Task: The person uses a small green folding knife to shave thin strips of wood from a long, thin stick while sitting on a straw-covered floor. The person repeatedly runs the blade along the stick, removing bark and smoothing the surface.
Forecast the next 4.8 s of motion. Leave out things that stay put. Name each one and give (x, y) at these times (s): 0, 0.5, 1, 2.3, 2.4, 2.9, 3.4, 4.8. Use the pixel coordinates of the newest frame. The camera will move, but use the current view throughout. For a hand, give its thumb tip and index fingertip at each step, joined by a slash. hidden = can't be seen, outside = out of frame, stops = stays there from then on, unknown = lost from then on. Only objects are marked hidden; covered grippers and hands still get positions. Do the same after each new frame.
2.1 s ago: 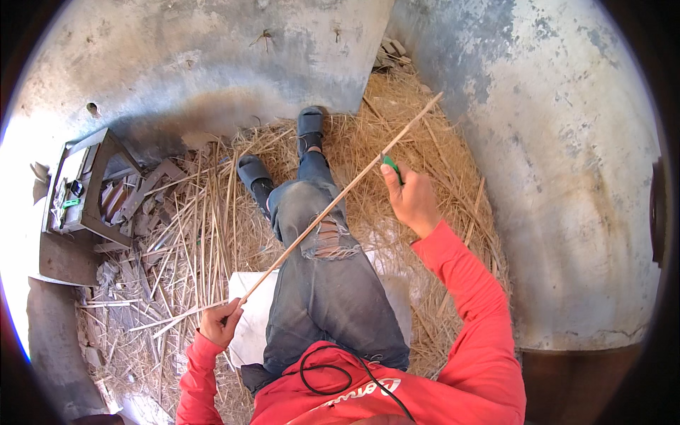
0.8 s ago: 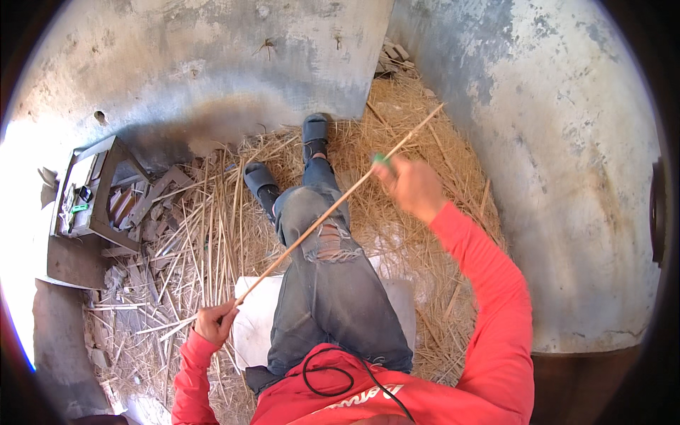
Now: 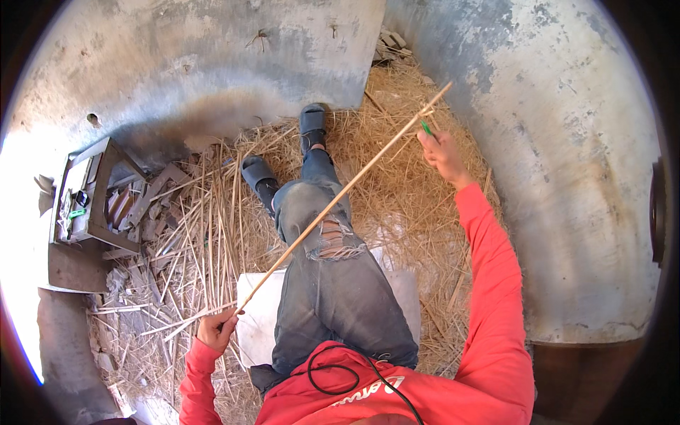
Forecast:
long thin wooden stick: (340, 197) (339, 200) (339, 203) (352, 184) (352, 185) (355, 176) (353, 168) (370, 97)
green utility knife: (429, 133) (430, 125) (455, 114) (349, 210) (351, 208) (368, 177) (338, 212) (408, 216)
left hand: (235, 318)/(240, 314) (232, 319)/(236, 315) (231, 319)/(233, 312) (262, 304)/(260, 292) (263, 304)/(261, 292) (283, 285)/(280, 273) (297, 266)/(294, 257) (336, 221)/(338, 213)
right hand: (419, 135)/(433, 155) (416, 125)/(421, 116) (438, 95)/(437, 113) (341, 211)/(351, 222) (344, 209)/(351, 218) (363, 176)/(369, 189) (334, 210)/(345, 224) (400, 195)/(390, 200)

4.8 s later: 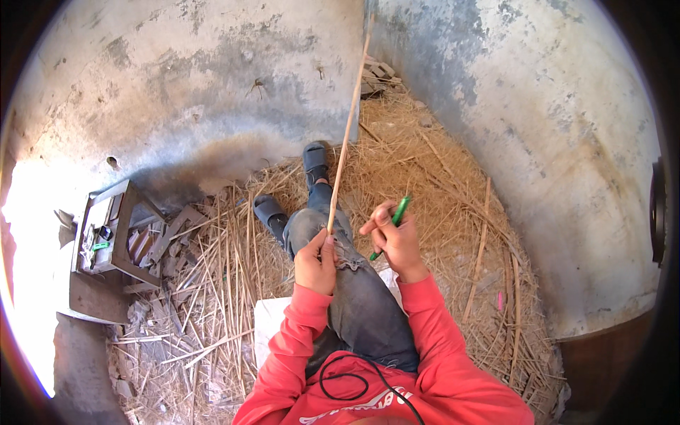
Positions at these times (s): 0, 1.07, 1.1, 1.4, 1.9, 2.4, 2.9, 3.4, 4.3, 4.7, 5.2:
long thin wooden stick: (348, 127) (389, 139) (390, 140) (388, 151) (337, 148) (345, 152) (345, 174) (346, 185) (325, 196) (328, 209) (337, 176)
green utility knife: (393, 224) (398, 199) (401, 195) (419, 159) (354, 209) (340, 230) (362, 178) (367, 163) (366, 133) (399, 112) (362, 157)
left hand: (332, 236)/(335, 231) (338, 276)/(349, 269) (336, 278)/(347, 271) (314, 299)/(328, 297) (316, 267)/(321, 242) (316, 276)/(320, 253) (312, 294)/(317, 272) (303, 309)/(306, 288) (270, 327)/(275, 308) (273, 337)/(276, 317) (304, 316)/(298, 292)
right hand: (382, 206)/(376, 212) (366, 198)/(367, 207) (367, 194)/(369, 204) (386, 151)/(387, 164) (348, 211)/(357, 219) (331, 238)/(353, 236) (350, 183)/(370, 189) (360, 169)/(369, 170) (357, 141)/(380, 136) (376, 115)/(393, 116) (338, 163)/(340, 176)

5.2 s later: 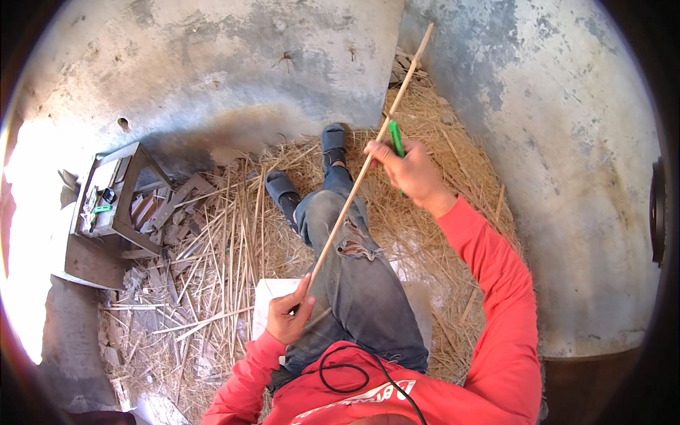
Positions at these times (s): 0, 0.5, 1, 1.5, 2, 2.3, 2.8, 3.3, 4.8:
long thin wooden stick: (368, 161) (386, 145) (357, 131) (356, 117) (361, 118) (374, 148) (389, 197) (357, 136) (319, 242)
green utility knife: (397, 146) (398, 165) (361, 190) (364, 222) (349, 223) (383, 169) (395, 163) (408, 156) (407, 187)
left hand: (312, 302)/(309, 276) (332, 273)/(333, 256) (328, 262)/(324, 249) (327, 253)/(321, 235) (326, 252)/(320, 236) (327, 277)/(323, 262) (300, 320)/(300, 307) (319, 280)/(321, 261) (313, 264)/(308, 247)
right hand: (372, 148)/(371, 161) (374, 162)/(374, 172) (347, 205)/(369, 208) (351, 227)/(371, 228) (337, 233)/(358, 228) (367, 175)/(382, 186) (466, 103)/(468, 133) (385, 158)/(382, 166) (397, 189)/(403, 202)

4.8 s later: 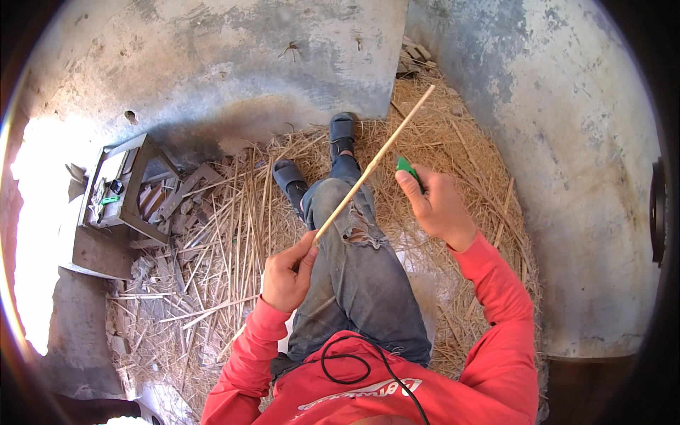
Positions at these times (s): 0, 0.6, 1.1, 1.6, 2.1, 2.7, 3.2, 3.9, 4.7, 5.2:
long thin wooden stick: (322, 229) (308, 239) (320, 244) (322, 234) (322, 235) (326, 264) (316, 252) (318, 249) (320, 236) (318, 235)
green utility knife: (410, 174) (477, 131) (436, 152) (395, 176) (355, 209) (371, 192) (384, 178) hidden hidden (370, 196)
left hand: (316, 251)/(311, 234) (289, 267)/(289, 253) (307, 268)/(305, 246) (320, 249)/(319, 230) (324, 249)/(322, 234) (318, 269)/(325, 258) (312, 264)/(322, 251) (316, 260)/(326, 247) (318, 244)/(328, 233) (316, 246)/(320, 233)
right hand: (400, 176)/(407, 189) (468, 127)/(458, 147) (413, 145)/(405, 150) (379, 178)/(379, 185) (344, 216)/(365, 218) (407, 128)/(423, 158) (383, 177)/(387, 187) (352, 205)/(367, 209) (344, 201)/(348, 214) (347, 203)/(365, 210)

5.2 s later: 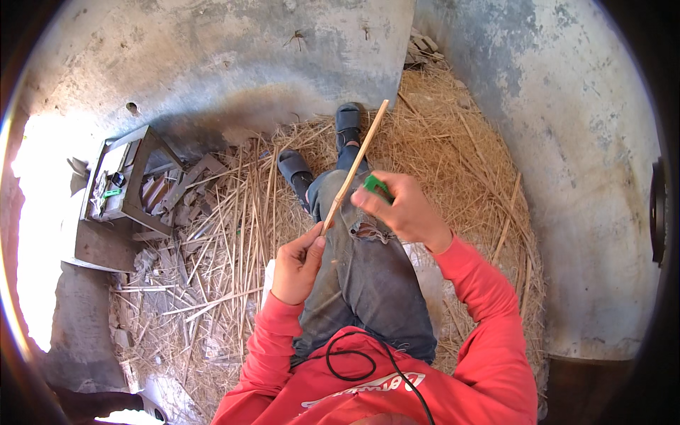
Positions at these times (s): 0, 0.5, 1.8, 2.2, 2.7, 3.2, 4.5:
long thin wooden stick: (324, 228) (327, 230) (316, 216) (317, 219) (321, 221) (313, 236) (314, 247)
green utility knife: (379, 190) hidden (362, 235) (379, 169) (357, 200) (380, 171) (410, 125)
left hand: (323, 241)/(327, 227) (328, 242)/(326, 227) (317, 226)/(312, 212) (312, 223)/(327, 215) (320, 226)/(327, 214) (310, 244)/(321, 235) (312, 258)/(313, 247)
right hand: (356, 197)/(374, 204) (360, 184)/(372, 193) (345, 250)/(353, 246) (380, 175)/(384, 180) (344, 206)/(363, 200) (363, 177)/(380, 180) (401, 128)/(403, 141)

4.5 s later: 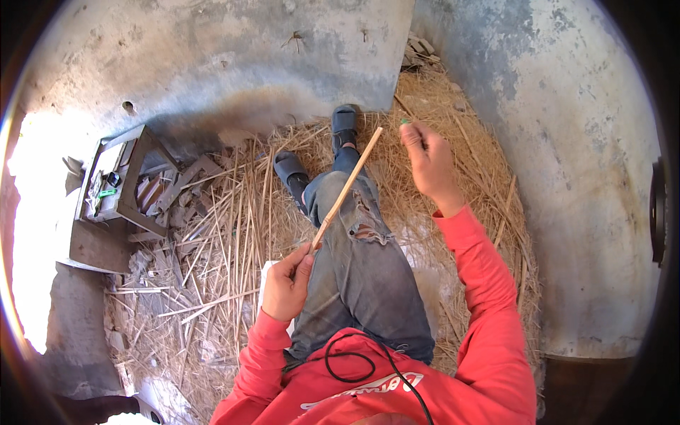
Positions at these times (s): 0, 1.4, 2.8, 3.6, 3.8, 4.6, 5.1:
long thin wooden stick: (312, 249) (322, 222) (343, 232) (369, 227) stops
green utility knife: (409, 127) (353, 237) (415, 180) (428, 190) (427, 189) (425, 193) (424, 194)
left hand: (311, 260)/(312, 249) (323, 232)/(328, 218) (343, 242)/(339, 218) (257, 407)/outside outside outside (419, 375)/(419, 349)
right hand: (401, 131)/(402, 144) (351, 223)/(368, 245) (393, 161)/(397, 177) (413, 163)/(411, 176) stops

